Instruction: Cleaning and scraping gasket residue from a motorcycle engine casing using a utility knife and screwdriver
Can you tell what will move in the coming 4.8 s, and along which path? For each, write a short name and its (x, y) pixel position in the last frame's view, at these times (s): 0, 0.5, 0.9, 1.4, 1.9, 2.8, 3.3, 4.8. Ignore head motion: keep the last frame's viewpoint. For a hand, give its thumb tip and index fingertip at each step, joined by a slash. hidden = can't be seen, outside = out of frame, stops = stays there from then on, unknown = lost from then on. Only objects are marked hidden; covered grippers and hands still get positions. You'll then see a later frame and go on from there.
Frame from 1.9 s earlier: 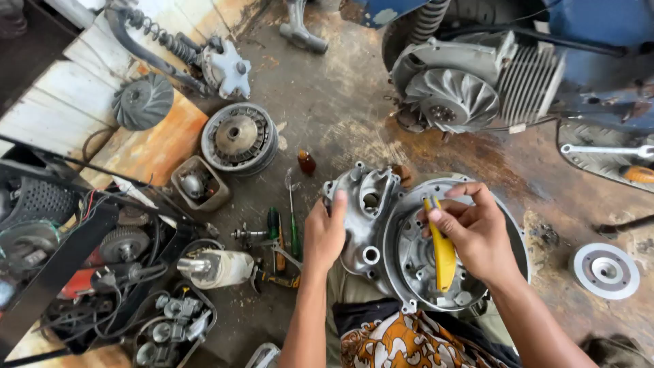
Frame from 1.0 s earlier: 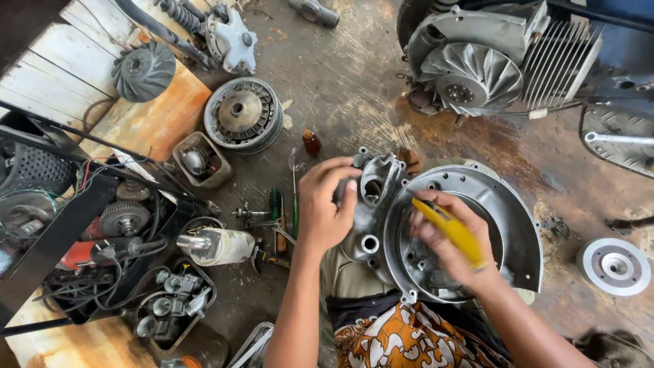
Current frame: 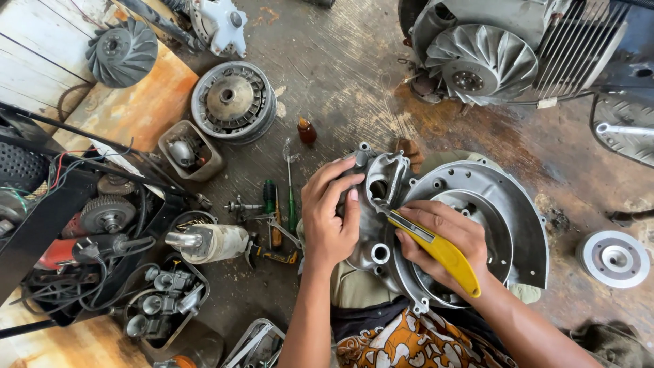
yellow utility knife: (439, 248) (445, 247) (434, 255) (431, 260) (444, 261) (436, 261) stops

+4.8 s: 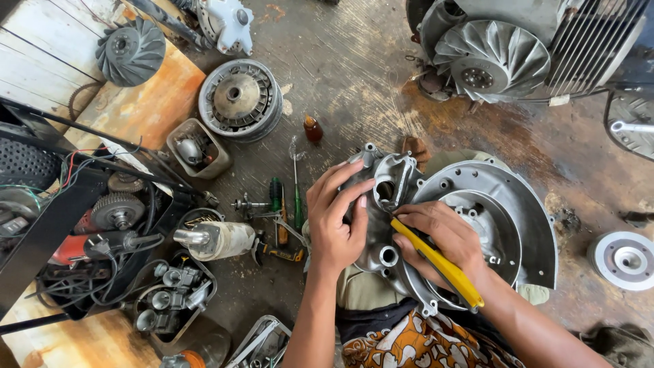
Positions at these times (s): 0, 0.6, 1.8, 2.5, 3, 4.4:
yellow utility knife: (439, 260) (435, 264) (454, 277) (449, 284) (459, 280) (446, 274)
silver engine casing half: (446, 231) (446, 232) (447, 233) (456, 243) (454, 244) (451, 241)
left hand: (364, 195)/(378, 181) (363, 195)/(378, 182) (379, 209)/(384, 197) (381, 217)/(385, 218) (381, 209)/(381, 210) (377, 219)/(371, 208)
right hand: (398, 234)/(400, 219) (396, 237)/(397, 220) (411, 249)/(410, 232) (408, 253)/(416, 238) (415, 250)/(421, 237) (400, 251)/(407, 234)

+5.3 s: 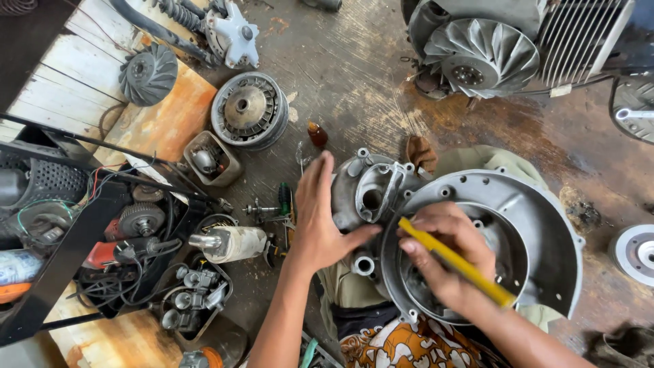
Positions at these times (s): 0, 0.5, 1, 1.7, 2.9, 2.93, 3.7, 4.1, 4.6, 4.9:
yellow utility knife: (455, 262) (452, 287) (442, 273) (467, 268) (464, 258) (464, 257) (473, 252) (481, 242) (484, 230) (481, 230)
silver engine casing half: (448, 241) (470, 257) (459, 248) (456, 246) (447, 239) (448, 240) (445, 240) (444, 239) (446, 238) (440, 238)
left hand: (382, 227)/(329, 158) (389, 233)/(364, 167) (385, 230)/(359, 167) (385, 229)/(357, 167) (368, 194)/(366, 155) (369, 192)/(369, 155) (386, 165)/(391, 158) (376, 162)/(387, 157) (349, 188)/(363, 164) (341, 221)/(357, 186)
right hand: (405, 246)/(416, 227) (410, 269)/(423, 252) (399, 260)/(414, 246) (419, 256)/(435, 236) (421, 251)/(428, 231) (422, 250)/(429, 231) (430, 243)/(437, 226) (441, 233)/(447, 216) (444, 224)/(451, 207) (441, 223)/(448, 206)

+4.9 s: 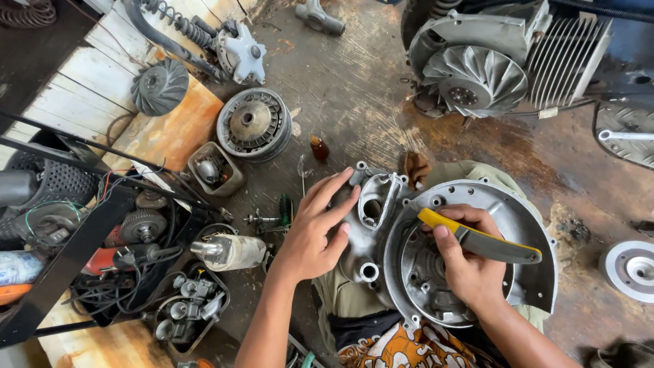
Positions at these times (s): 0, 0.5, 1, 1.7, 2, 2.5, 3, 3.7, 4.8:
yellow utility knife: (478, 239) (506, 233) (514, 224) (505, 225) (514, 221) (583, 182) (563, 170) (534, 195) (494, 232)
silver engine casing half: (439, 245) (438, 244) (439, 245) (437, 246) (438, 244) (438, 244) (425, 241) (420, 245) (413, 245)
left hand: (345, 226)/(362, 193) (348, 238)/(357, 216) (347, 237)/(359, 215) (340, 257)/(361, 236) (344, 262)/(361, 232) (345, 203)/(325, 190) (319, 202)/(302, 184) (306, 169)/(298, 150) (402, 227)/(390, 210)
right hand: (440, 232)/(447, 215) (479, 219)/(478, 206) (500, 207)/(489, 198) (485, 210)/(479, 204) (497, 209)/(488, 202) (566, 182)/(551, 177) (564, 168)/(532, 164) (497, 205)/(492, 185) (476, 243)/(471, 220)

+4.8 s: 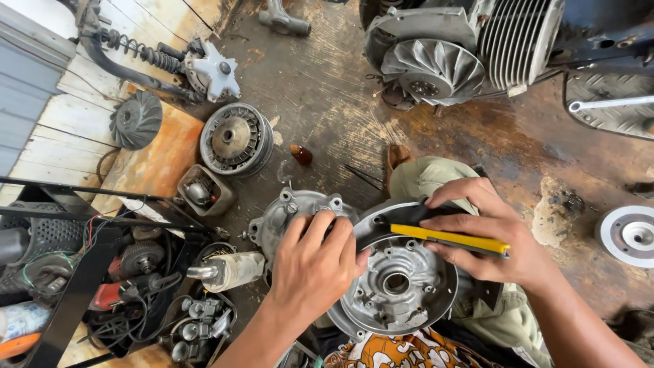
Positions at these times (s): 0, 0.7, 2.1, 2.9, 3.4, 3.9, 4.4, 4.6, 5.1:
yellow utility knife: (450, 239) (439, 233) (469, 256) (467, 243) (457, 232) (454, 233) (451, 237) (458, 244) (466, 249)
silver engine casing half: (373, 263) (372, 265) (397, 233) (372, 187) (373, 186) (376, 188) stops
left hand: (362, 245)/(346, 231) (366, 247)/(348, 222) (405, 210)/(412, 178) (319, 152)/(296, 118) (334, 160)/(301, 134) (324, 170)/(302, 138) (324, 170)/(303, 138) (325, 171)/(303, 139) (327, 174)/(306, 143)
right hand: (434, 252)/(426, 230) (423, 248)/(420, 230) (447, 253)/(461, 241) (444, 237)/(450, 223) (433, 220)/(442, 214) (430, 222)/(442, 214) (428, 227)/(438, 214) (431, 236)/(445, 223) (444, 237)/(453, 227)

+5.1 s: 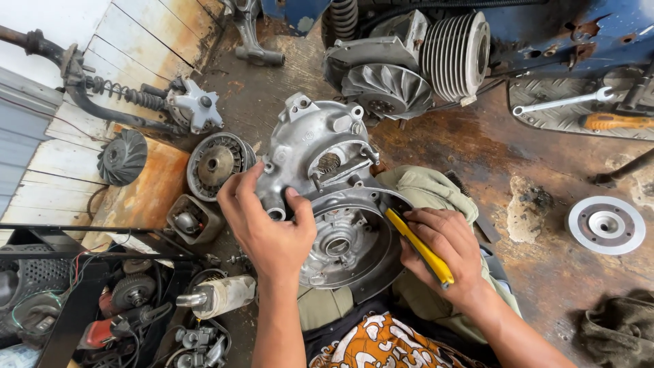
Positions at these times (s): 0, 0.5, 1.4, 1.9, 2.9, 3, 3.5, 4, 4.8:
left hand: (289, 189)/(265, 163) (289, 190)/(264, 164) (292, 198)/(265, 167) (293, 201)/(265, 172) (296, 207)/(265, 176) (295, 207)/(265, 177) stops
right hand: (400, 237)/(406, 227) (401, 236)/(404, 225) (401, 244)/(406, 224) (407, 246)/(417, 227) (398, 254)/(406, 232) (397, 257)/(408, 236) (402, 258)/(415, 232) (398, 261)/(406, 230) (404, 259)/(408, 229)

